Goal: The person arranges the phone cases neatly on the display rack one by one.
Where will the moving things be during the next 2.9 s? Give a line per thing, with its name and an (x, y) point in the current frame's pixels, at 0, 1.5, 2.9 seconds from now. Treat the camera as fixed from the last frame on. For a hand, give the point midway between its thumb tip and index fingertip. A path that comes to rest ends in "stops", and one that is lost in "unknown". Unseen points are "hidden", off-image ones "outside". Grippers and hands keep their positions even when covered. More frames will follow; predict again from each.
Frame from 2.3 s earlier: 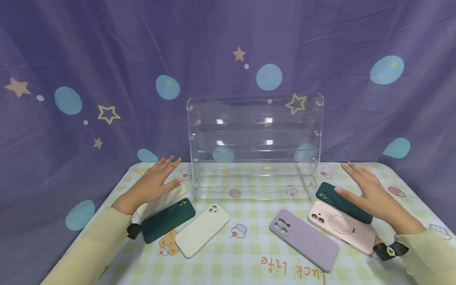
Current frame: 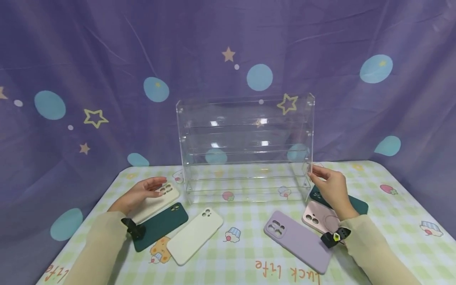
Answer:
cream phone case with large camera cutout: (157, 203) (157, 200) (138, 144)
left hand: (159, 186) (164, 190) (132, 116)

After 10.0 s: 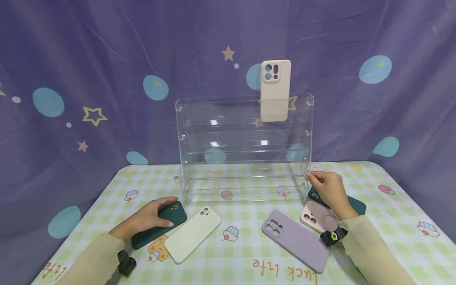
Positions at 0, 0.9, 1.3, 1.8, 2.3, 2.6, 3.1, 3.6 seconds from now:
dark green phone case: (159, 225) (152, 230) (151, 223) (158, 196) (179, 159) (192, 139) (200, 105) (194, 81)
left hand: (172, 210) (164, 208) (160, 201) (158, 173) (172, 135) (182, 116) (185, 83) (174, 63)

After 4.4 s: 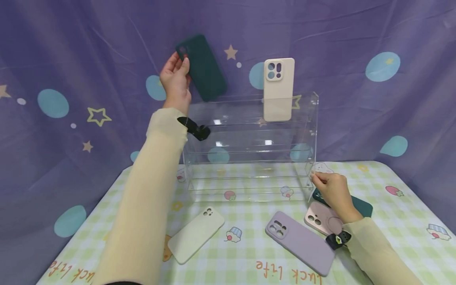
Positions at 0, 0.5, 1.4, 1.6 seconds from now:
dark green phone case: (202, 68) (209, 84) (212, 96) (210, 95)
left hand: (181, 53) (192, 67) (194, 78) (190, 75)

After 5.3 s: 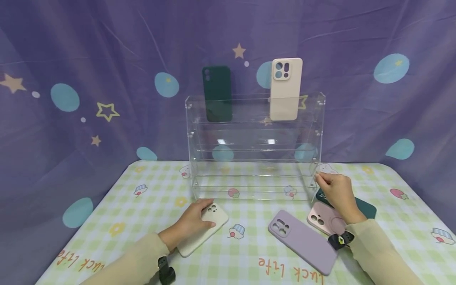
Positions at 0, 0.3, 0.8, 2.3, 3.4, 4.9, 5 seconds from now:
white phone case with small camera cutout: (202, 230) (202, 229) (202, 229) (202, 184) (210, 108) (216, 116) (216, 117)
left hand: (210, 211) (211, 215) (212, 217) (203, 158) (191, 82) (199, 96) (199, 97)

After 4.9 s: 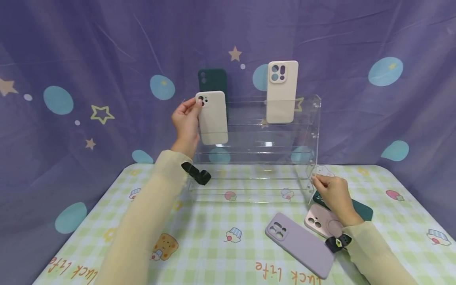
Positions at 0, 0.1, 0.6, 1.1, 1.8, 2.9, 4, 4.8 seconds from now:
left hand: (195, 98) (195, 99) (198, 108) (196, 112) (195, 111) (175, 157) (184, 174) (183, 176)
right hand: (307, 176) (307, 176) (307, 176) (307, 177) (307, 176) (312, 171) (273, 222) (271, 228)

